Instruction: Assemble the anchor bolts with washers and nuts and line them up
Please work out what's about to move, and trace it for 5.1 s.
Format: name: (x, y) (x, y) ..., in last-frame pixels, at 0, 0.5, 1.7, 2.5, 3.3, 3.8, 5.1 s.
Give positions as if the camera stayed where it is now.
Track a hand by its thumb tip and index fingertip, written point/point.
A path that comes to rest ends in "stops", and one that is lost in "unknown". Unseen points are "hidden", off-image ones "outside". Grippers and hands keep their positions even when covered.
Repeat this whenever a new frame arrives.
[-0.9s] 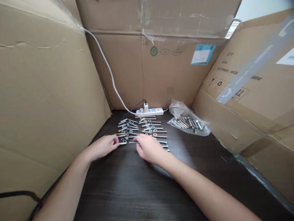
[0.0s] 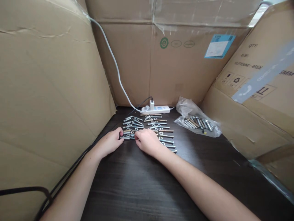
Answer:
silver threaded bolt: (133, 138) (140, 139) stops
silver anchor bolt: hidden hidden (209, 125) (209, 125) (211, 128) (211, 122) (168, 144)
left hand: (124, 139)/(122, 138) (127, 147)/(127, 149) (134, 145)/(140, 146) (136, 138)/(137, 142) (135, 137)/(136, 141) (136, 135)/(137, 138) (161, 147)/(165, 143)
right hand: (138, 140)/(137, 140) (140, 133)/(140, 134) (195, 131)/(192, 132) (209, 128)/(210, 126) (207, 130)/(209, 130) (209, 126)/(211, 125) (168, 148)/(164, 146)

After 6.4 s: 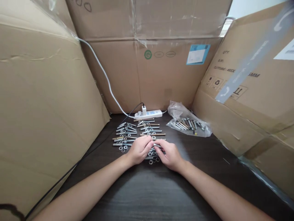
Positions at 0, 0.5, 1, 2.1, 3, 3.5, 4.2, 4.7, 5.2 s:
silver anchor bolt: (156, 144) (159, 142) (160, 143) (160, 144) (161, 145) stops
left hand: (153, 142)/(152, 148) (153, 144)/(156, 141) (155, 145)/(158, 141) (154, 144)/(156, 144) (154, 144)/(156, 147) stops
right hand: (156, 148)/(152, 145) (159, 145)/(156, 143) (158, 146)/(155, 141) (158, 148)/(155, 144) (159, 149)/(157, 146) stops

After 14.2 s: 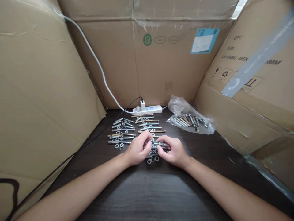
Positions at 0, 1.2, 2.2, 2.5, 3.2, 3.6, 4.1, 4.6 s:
left hand: (151, 143)/(152, 142) (155, 146)/(156, 142) (152, 147)/(153, 147) (155, 149)/(153, 151) (156, 149)/(154, 150) (155, 150)/(156, 149) (157, 144)/(155, 149) (154, 138)/(153, 145)
right hand: (159, 148)/(157, 144) (159, 146)/(157, 143) (157, 146)/(155, 144) (156, 147)/(156, 148) (157, 148)/(157, 151) (157, 149)/(155, 149) (158, 145)/(155, 141) (157, 146)/(153, 141)

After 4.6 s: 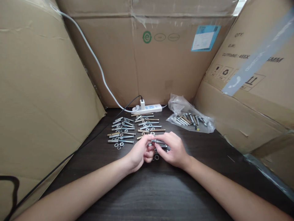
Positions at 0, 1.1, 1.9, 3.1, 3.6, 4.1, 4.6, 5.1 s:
silver anchor bolt: (158, 142) (158, 143) (158, 142) (159, 142) (159, 141) (150, 158) (152, 153) (154, 153)
silver anchor sleeve: hidden hidden hidden hidden (151, 141) (135, 146) (137, 149) (139, 151)
left hand: (154, 137)/(153, 144) (153, 138)/(154, 143) (154, 139)/(154, 143) (158, 139)/(153, 146) (148, 141)/(146, 145) (132, 147)/(132, 148) (133, 149)/(133, 151) (135, 151)/(133, 154)
right hand: (157, 145)/(153, 140) (156, 144)/(153, 140) (161, 143)/(158, 142) (157, 144)/(154, 140) (158, 144)/(156, 141) (151, 165)/(152, 159) (154, 157)/(155, 156) (157, 155)/(159, 155)

